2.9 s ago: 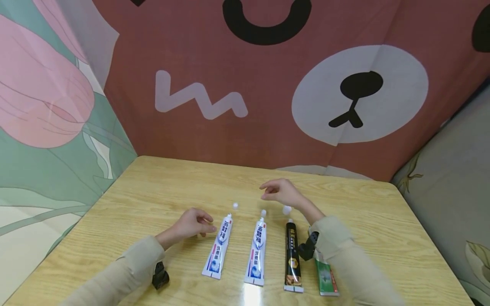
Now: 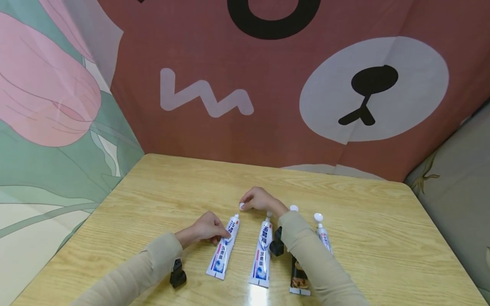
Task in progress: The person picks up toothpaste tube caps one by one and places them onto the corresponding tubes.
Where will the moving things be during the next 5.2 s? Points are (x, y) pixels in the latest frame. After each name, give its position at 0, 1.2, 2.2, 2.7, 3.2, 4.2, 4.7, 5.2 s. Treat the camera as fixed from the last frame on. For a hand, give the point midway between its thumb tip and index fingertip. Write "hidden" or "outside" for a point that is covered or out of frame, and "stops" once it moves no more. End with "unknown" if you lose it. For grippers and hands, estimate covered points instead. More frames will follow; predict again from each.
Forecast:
white and blue toothpaste tube: (224, 247) (225, 247) (223, 240) (219, 232) (216, 228) (220, 231) stops
left hand: (229, 238) (231, 238) (232, 229) (231, 221) (228, 218) (232, 221) stops

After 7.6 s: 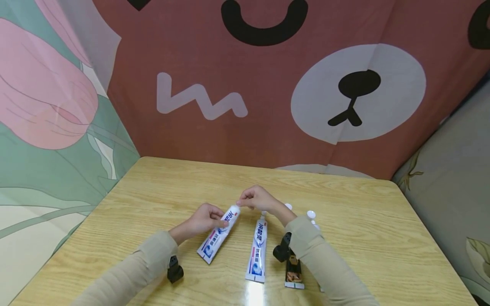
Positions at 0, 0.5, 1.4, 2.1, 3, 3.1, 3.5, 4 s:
left hand: (231, 223) (232, 223) (228, 226) (228, 219) (246, 222) (247, 223) (252, 228) (256, 237)
right hand: (240, 205) (239, 204) (234, 204) (244, 195) (257, 196) (259, 197) (267, 204) (269, 211)

